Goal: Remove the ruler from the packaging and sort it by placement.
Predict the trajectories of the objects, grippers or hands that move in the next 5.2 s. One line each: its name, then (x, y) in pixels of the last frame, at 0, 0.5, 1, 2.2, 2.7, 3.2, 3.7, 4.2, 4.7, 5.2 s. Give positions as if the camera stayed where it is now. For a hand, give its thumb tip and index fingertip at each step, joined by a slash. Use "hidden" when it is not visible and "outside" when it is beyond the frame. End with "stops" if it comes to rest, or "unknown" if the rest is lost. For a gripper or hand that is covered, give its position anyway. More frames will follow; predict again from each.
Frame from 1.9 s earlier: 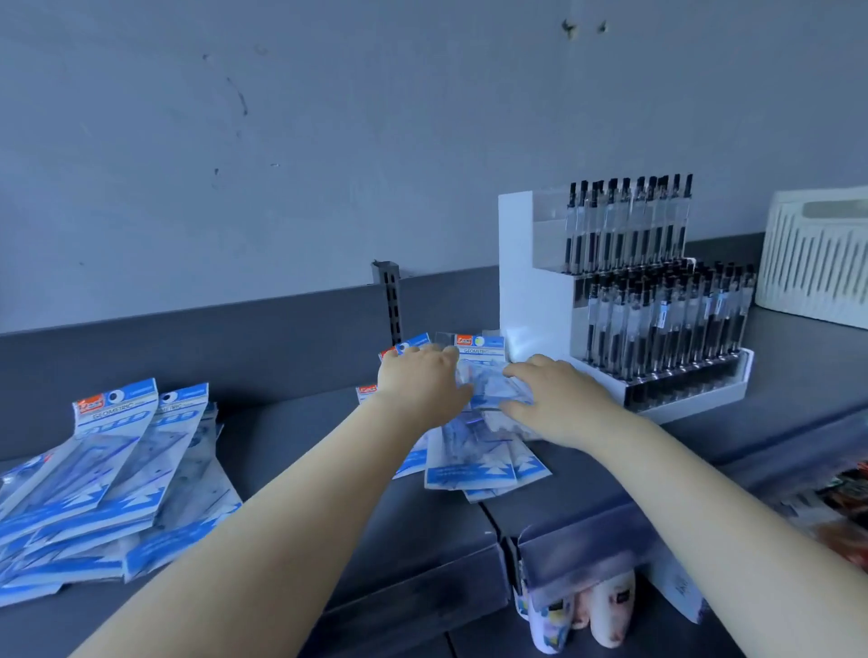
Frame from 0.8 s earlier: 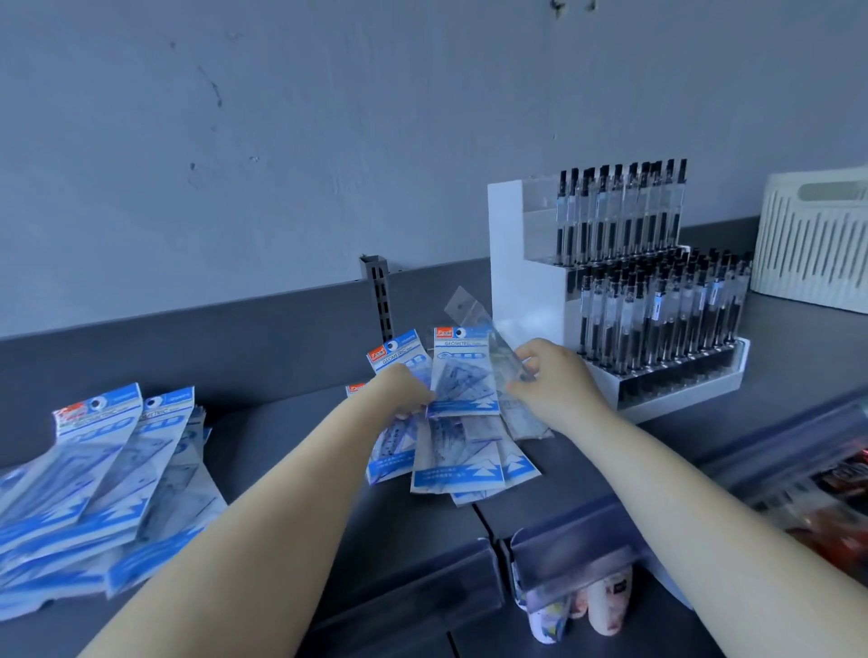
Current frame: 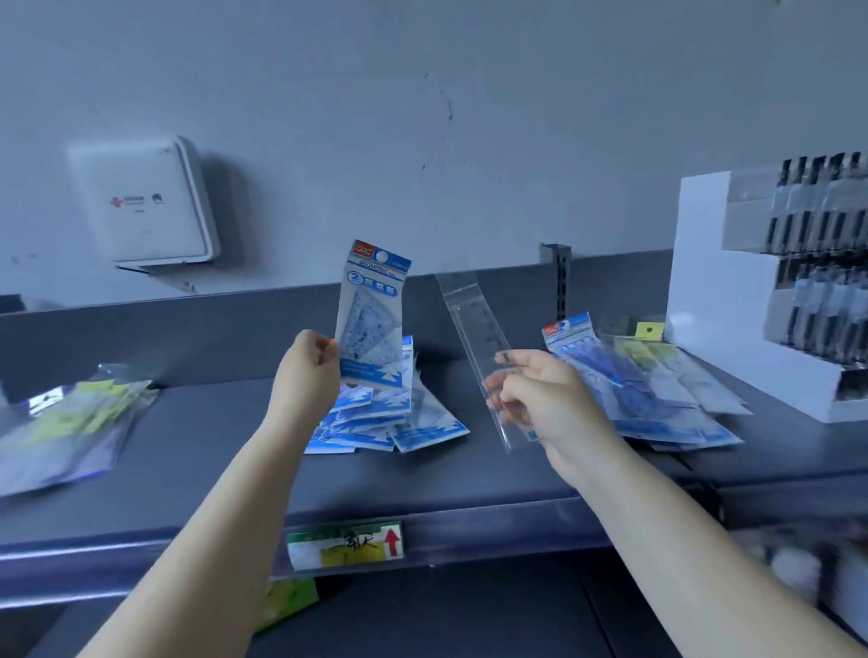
blue set square pack: (372, 315) (341, 383) stops
clear ruler in sleeve: (484, 360) (340, 348) (135, 381) hidden hidden hidden hidden hidden hidden hidden
yellow-label packaged ruler: (651, 370) (651, 370) (651, 370) (651, 370) (651, 370) (651, 370) (657, 341) (660, 324) (655, 323) (577, 294)
clear straight ruler: hidden hidden hidden hidden hidden (621, 358) (621, 358) (614, 346) (611, 343) (507, 307)
left hand: (328, 340)/(331, 349) (251, 375)/(251, 377) (67, 394)/(66, 388) (350, 366)/(346, 347) (564, 378)/(547, 364) (614, 362)/(599, 356) (633, 369)/(600, 379) (608, 373)/(600, 369) (609, 374)/(592, 364) (505, 349)/(506, 336)
right hand: (507, 392)/(490, 363) (350, 378)/(340, 349) (127, 417)/(143, 377) (389, 378)/(399, 362) (617, 390)/(618, 373) (646, 373)/(679, 387) (677, 350)/(680, 342) (686, 342)/(684, 325) (682, 345)/(678, 330) (587, 344)/(580, 318)

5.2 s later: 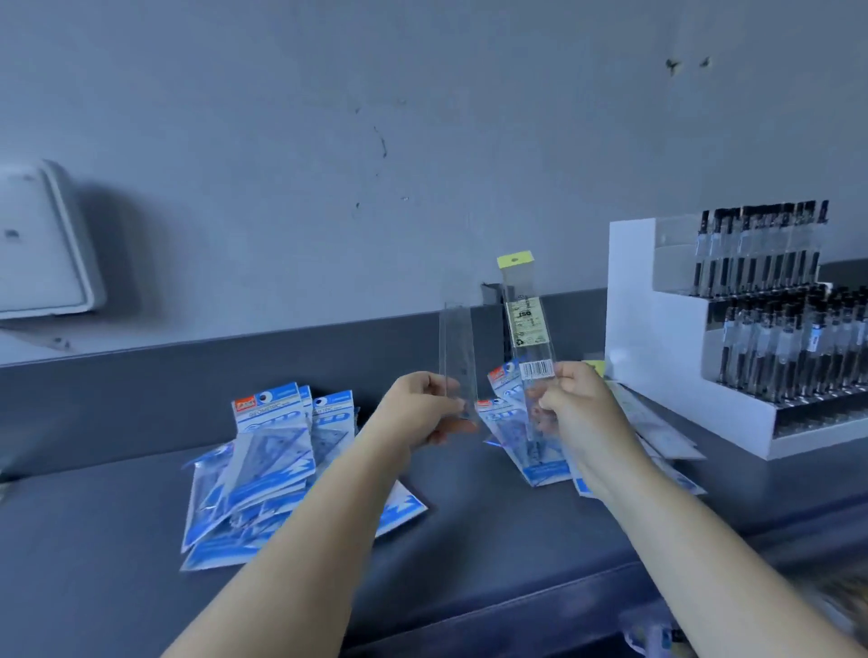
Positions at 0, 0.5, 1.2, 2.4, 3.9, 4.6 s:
yellow-label packaged ruler: (529, 342) (219, 383) outside hidden hidden hidden
clear straight ruler: (457, 360) (96, 408) outside hidden hidden hidden
blue set square pack: (510, 385) (510, 385) (510, 385) (510, 385) (510, 385) (546, 395)
left hand: (458, 406)/(459, 393) (102, 483)/(89, 461) outside outside (579, 412)/(542, 405) (547, 407)/(520, 394)
right hand: (544, 396)/(535, 370) (187, 461)/(191, 429) outside outside (625, 423)/(632, 411) (585, 407)/(600, 413)

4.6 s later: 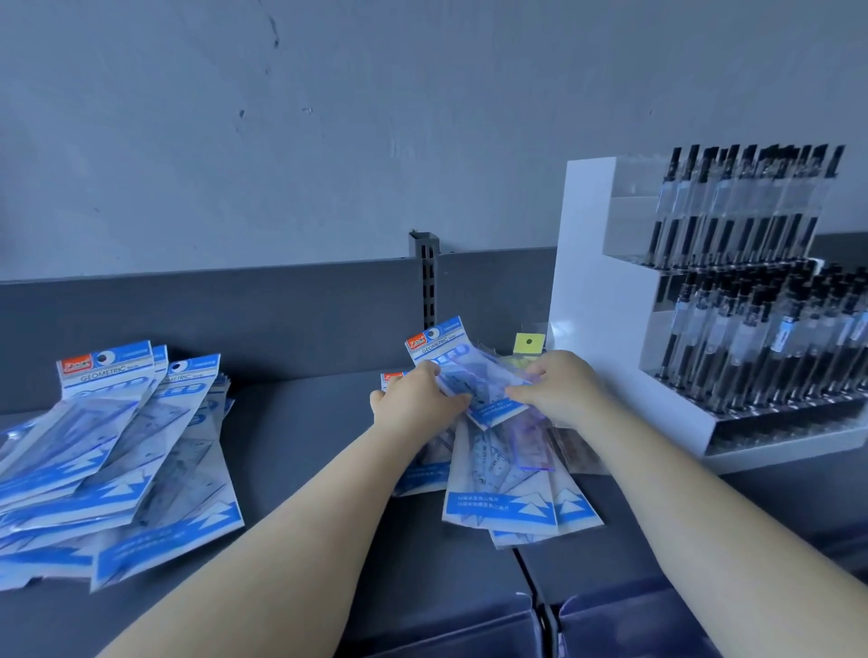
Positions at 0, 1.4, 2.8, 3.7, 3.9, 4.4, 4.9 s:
blue set square pack: (468, 373) (262, 331) (92, 421) stops
purple-tinted ruler in sleeve: (523, 431) (380, 343) outside outside outside hidden hidden
purple-tinted ruler in sleeve: hidden hidden hidden hidden (422, 429) (422, 429) (477, 391)
left hand: (462, 389)/(438, 369) (259, 406)/(242, 378) outside outside (135, 439)/(142, 393) (395, 434)/(381, 389) (431, 414)/(406, 398)
right hand: (508, 391)/(525, 399) (393, 394)/(380, 374) outside (16, 465)/(31, 427) (177, 456)/(194, 416) (437, 446)/(444, 399) (481, 405)/(504, 385)

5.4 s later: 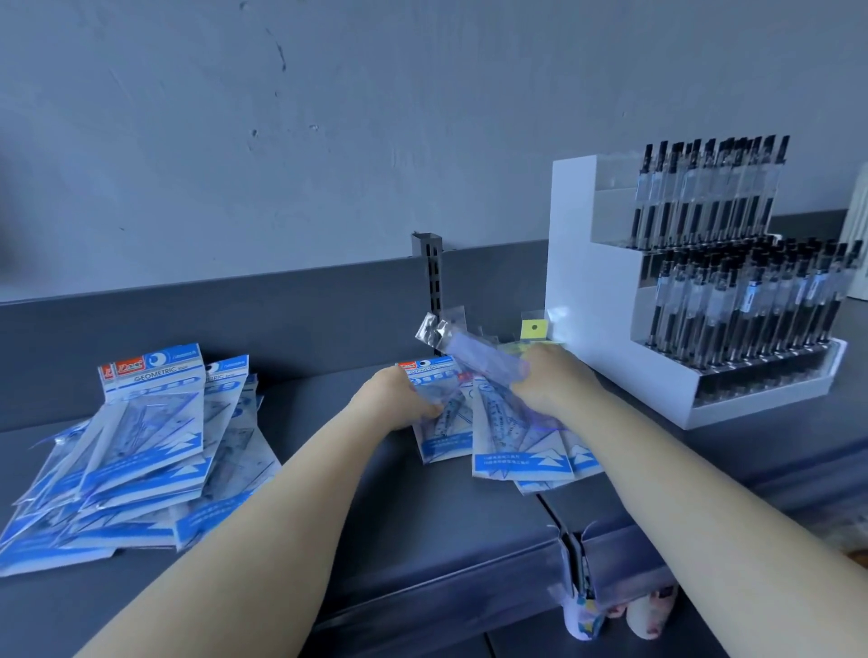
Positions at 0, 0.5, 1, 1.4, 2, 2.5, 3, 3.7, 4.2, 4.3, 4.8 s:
purple-tinted ruler in sleeve: (481, 354) (488, 305) (320, 291) outside outside outside stops
purple-tinted ruler in sleeve: (445, 391) (402, 371) (224, 321) outside outside outside outside hidden hidden hidden hidden
clear ruler in sleeve: hidden hidden hidden hidden hidden hidden hidden (477, 403) (513, 393) (510, 390) (456, 377)
yellow-tab packaged ruler: (534, 339) (534, 339) (534, 339) (534, 339) (534, 339) (534, 339) (534, 339) (534, 339) (534, 339) (534, 339) (535, 361)
left hand: (437, 404)/(405, 404) (357, 367)/(365, 368) (180, 380)/(189, 365) outside outside outside (39, 453)/(45, 410) (455, 420)/(436, 385) (467, 400)/(446, 396) (466, 398)/(444, 383) (467, 385)/(452, 378)
right hand: (519, 376)/(529, 377) (529, 348)/(514, 342) (333, 371)/(326, 356) outside outside outside (65, 460)/(93, 425) (489, 414)/(490, 376) (551, 399)/(577, 380) (551, 400)/(586, 382) (585, 376)/(588, 376)

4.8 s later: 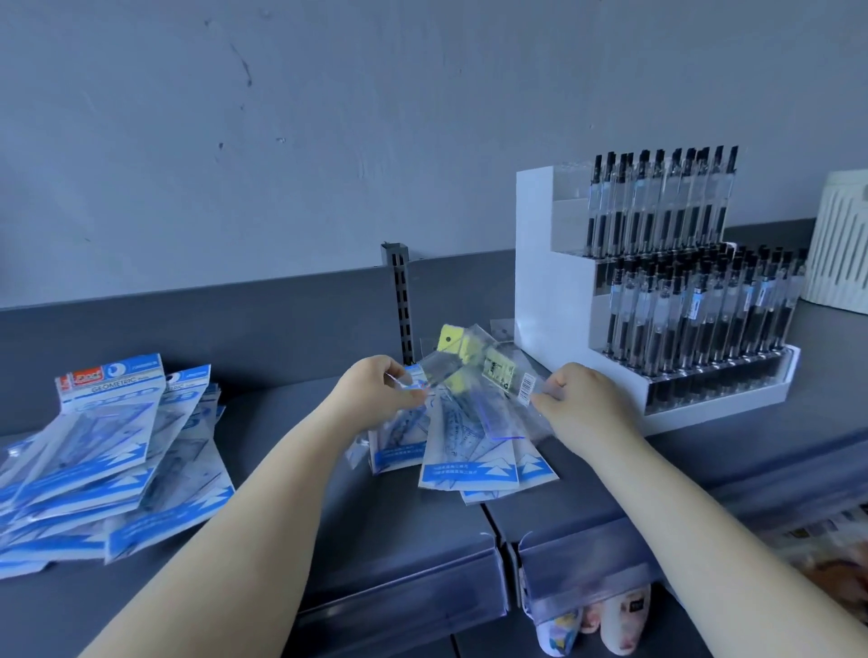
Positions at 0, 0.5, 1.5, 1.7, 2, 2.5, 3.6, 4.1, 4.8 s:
clear ruler in sleeve: (414, 385) (355, 353) outside outside outside hidden hidden hidden hidden
yellow-tab packaged ruler: (496, 369) (459, 324) outside outside outside outside outside stops
yellow-label packaged ruler: (509, 374) (468, 332) outside outside outside outside outside stops
purple-tinted ruler in sleeve: hidden (468, 388) (468, 388) (468, 388) (468, 388) (468, 388) (468, 388) (468, 388) (472, 348)
blue set square pack: (399, 431) (399, 431) (399, 431) (399, 431) (399, 431) (399, 431) (399, 431) (399, 431) (390, 408)
left hand: (425, 393)/(410, 386) (352, 385)/(346, 363) outside outside outside outside (138, 469)/(153, 431) (385, 431)/(381, 424) (383, 426)/(357, 407)
right hand: (542, 383)/(547, 383) (504, 353)/(508, 364) outside outside outside outside (223, 448)/(253, 420) (474, 406)/(494, 402) (502, 373)/(511, 384)

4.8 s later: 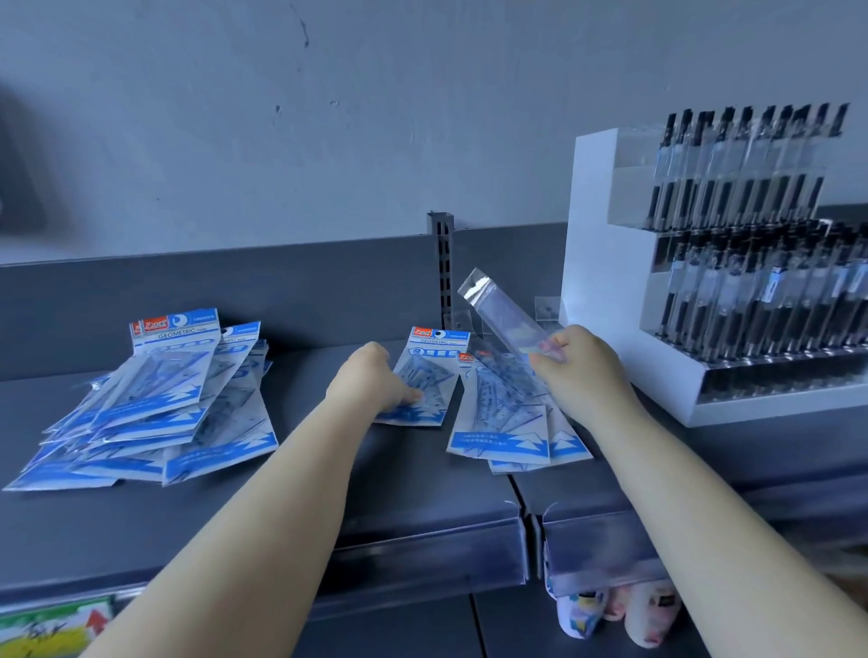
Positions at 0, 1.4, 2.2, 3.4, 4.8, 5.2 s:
purple-tinted ruler in sleeve: (513, 323) (456, 318) (438, 317) (276, 317) hidden outside
blue set square pack: (426, 377) (420, 406) (387, 380) (151, 304) (54, 364) (54, 364)
left hand: (418, 393)/(394, 373) (411, 400)/(366, 380) (384, 386)/(358, 379) (133, 333)/(133, 314) outside (165, 381)/(169, 323)
right hand: (542, 349)/(552, 362) (479, 353)/(473, 354) (455, 362)/(453, 356) (316, 356)/(299, 335) outside (180, 400)/(213, 344)

